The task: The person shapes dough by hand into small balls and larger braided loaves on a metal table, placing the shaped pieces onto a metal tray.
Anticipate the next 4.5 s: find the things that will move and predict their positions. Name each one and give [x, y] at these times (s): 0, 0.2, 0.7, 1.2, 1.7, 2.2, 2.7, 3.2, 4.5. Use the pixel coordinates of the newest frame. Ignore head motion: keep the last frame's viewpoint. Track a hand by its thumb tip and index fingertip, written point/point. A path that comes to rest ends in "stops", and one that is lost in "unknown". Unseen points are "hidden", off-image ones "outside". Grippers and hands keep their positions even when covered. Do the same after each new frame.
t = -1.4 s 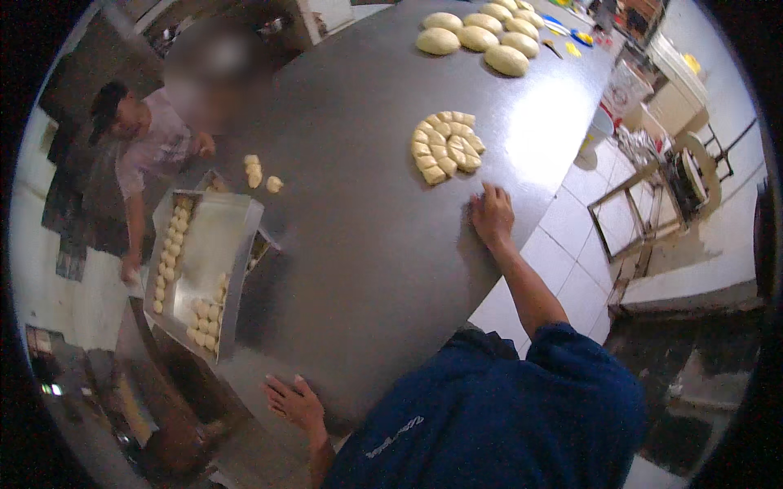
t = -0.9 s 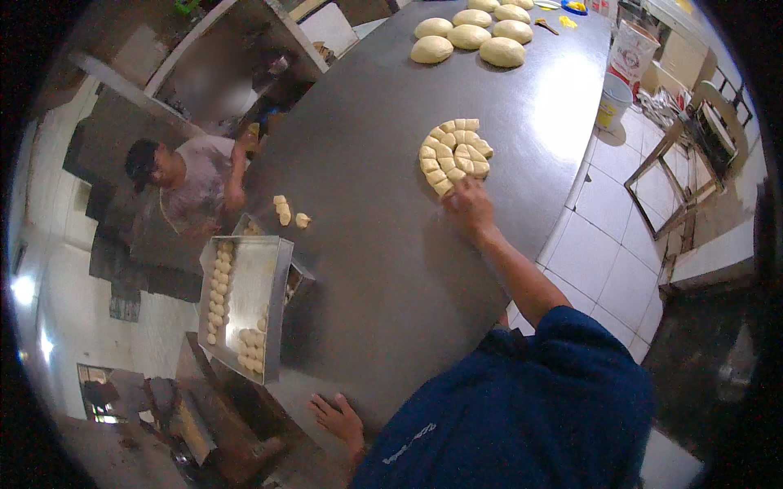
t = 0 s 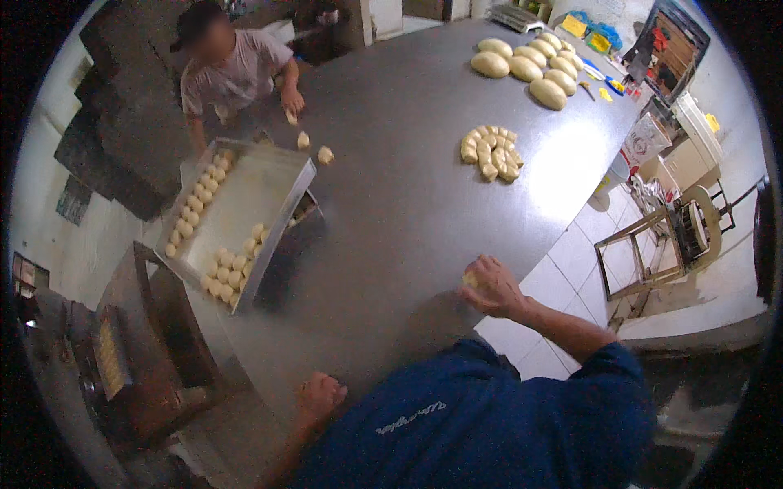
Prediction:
small dough ball: [471, 281] hidden hidden hidden hidden hidden [234, 229] hidden hidden
left hand: [330, 371]/[320, 370] [340, 317]/[326, 305] [321, 336]/[316, 337] [299, 339]/[293, 340] [301, 325]/[297, 327] [252, 334]/[229, 335] [261, 318]/[232, 328] [261, 319]/[232, 324] [447, 148]/[450, 144]
right hand: [460, 284]/[465, 267] [432, 250]/[440, 238] [427, 239]/[433, 229] [441, 227]/[445, 221] [434, 221]/[438, 218] [436, 241]/[439, 233] [232, 252]/[239, 236] [325, 185]/[333, 164] [495, 136]/[477, 139]

